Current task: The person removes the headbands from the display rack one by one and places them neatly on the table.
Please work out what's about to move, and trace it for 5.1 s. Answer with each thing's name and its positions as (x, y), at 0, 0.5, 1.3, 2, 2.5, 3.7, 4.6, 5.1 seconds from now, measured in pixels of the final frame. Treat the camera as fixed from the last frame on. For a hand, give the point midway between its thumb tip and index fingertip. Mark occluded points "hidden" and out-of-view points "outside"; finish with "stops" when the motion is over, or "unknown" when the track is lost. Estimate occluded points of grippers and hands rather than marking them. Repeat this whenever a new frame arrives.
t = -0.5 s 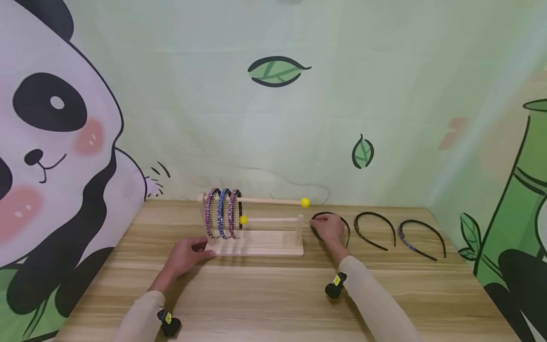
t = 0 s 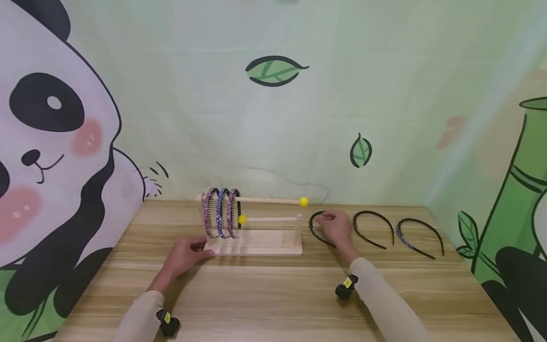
pink rhinestone headband: (232, 211) (232, 211) (232, 211) (232, 211) (232, 211) (230, 210) (242, 202) (253, 199)
right hand: (312, 213) (320, 201) (300, 193) (256, 205) (237, 212) (229, 213) (240, 205) (251, 202)

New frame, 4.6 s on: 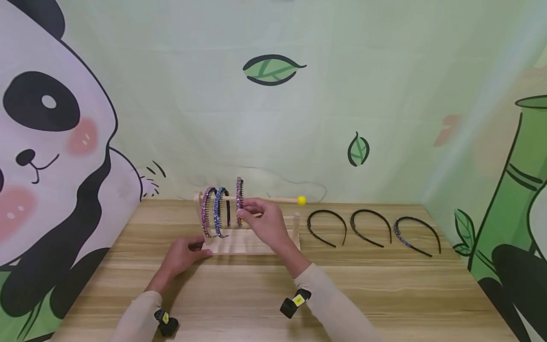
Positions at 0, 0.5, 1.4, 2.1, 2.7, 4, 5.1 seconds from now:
pink rhinestone headband: (240, 201) (251, 198) (282, 193) (309, 191) (334, 198) (405, 232) (437, 265)
right hand: (238, 205) (249, 201) (279, 194) (303, 193) (322, 197) (378, 226) (404, 255)

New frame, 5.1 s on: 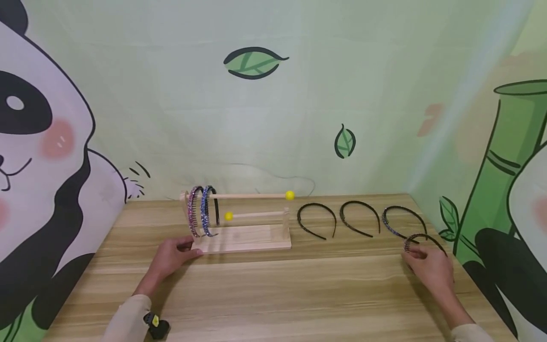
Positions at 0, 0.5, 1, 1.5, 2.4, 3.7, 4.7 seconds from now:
pink rhinestone headband: (423, 253) (431, 265) (430, 272) stops
right hand: (392, 244) (392, 253) (390, 256) (389, 242) (333, 212) (237, 206) (206, 208)

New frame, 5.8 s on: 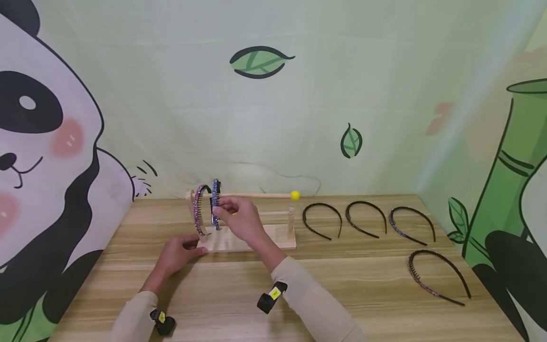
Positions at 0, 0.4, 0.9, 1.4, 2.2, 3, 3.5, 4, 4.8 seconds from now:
blue rhinestone headband: (216, 203) (218, 197) (229, 189) (251, 188) (282, 184) (312, 190) (333, 201) (351, 216) (373, 250)
right hand: (217, 204) (218, 198) (228, 192) (249, 190) (276, 186) (298, 191) (314, 197) (329, 211) (345, 235)

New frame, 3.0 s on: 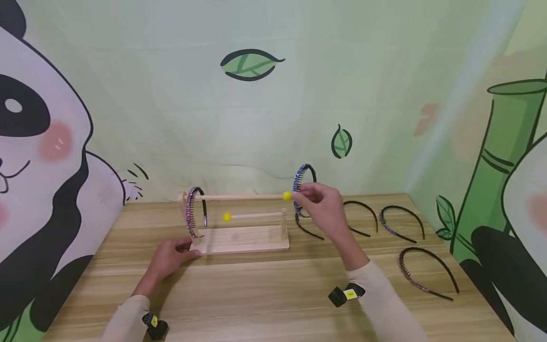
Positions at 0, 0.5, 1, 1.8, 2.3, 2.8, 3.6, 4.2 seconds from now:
blue rhinestone headband: (303, 190) (324, 200) (342, 214) (364, 248) (369, 255) (371, 257) (373, 261) (373, 262)
right hand: (290, 191) (306, 197) (321, 210) (337, 234) (342, 241) (342, 244) (341, 247) (343, 231)

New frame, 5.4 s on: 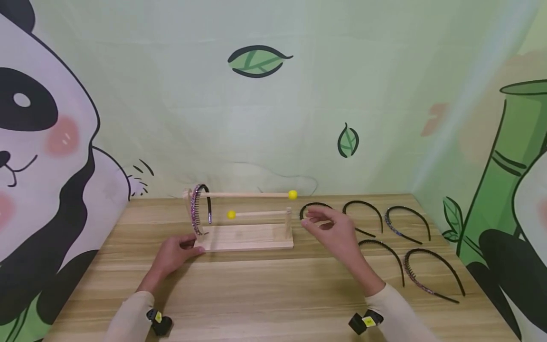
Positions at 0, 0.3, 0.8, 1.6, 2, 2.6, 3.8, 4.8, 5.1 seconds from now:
pink rhinestone headband: (199, 209) (199, 209) (199, 209) (199, 209) (199, 209) (199, 208) (218, 190) (264, 184) (277, 183)
right hand: (299, 212) (278, 209) (243, 205) (205, 205) (198, 206) (198, 207) (217, 190) (260, 187) (271, 185)

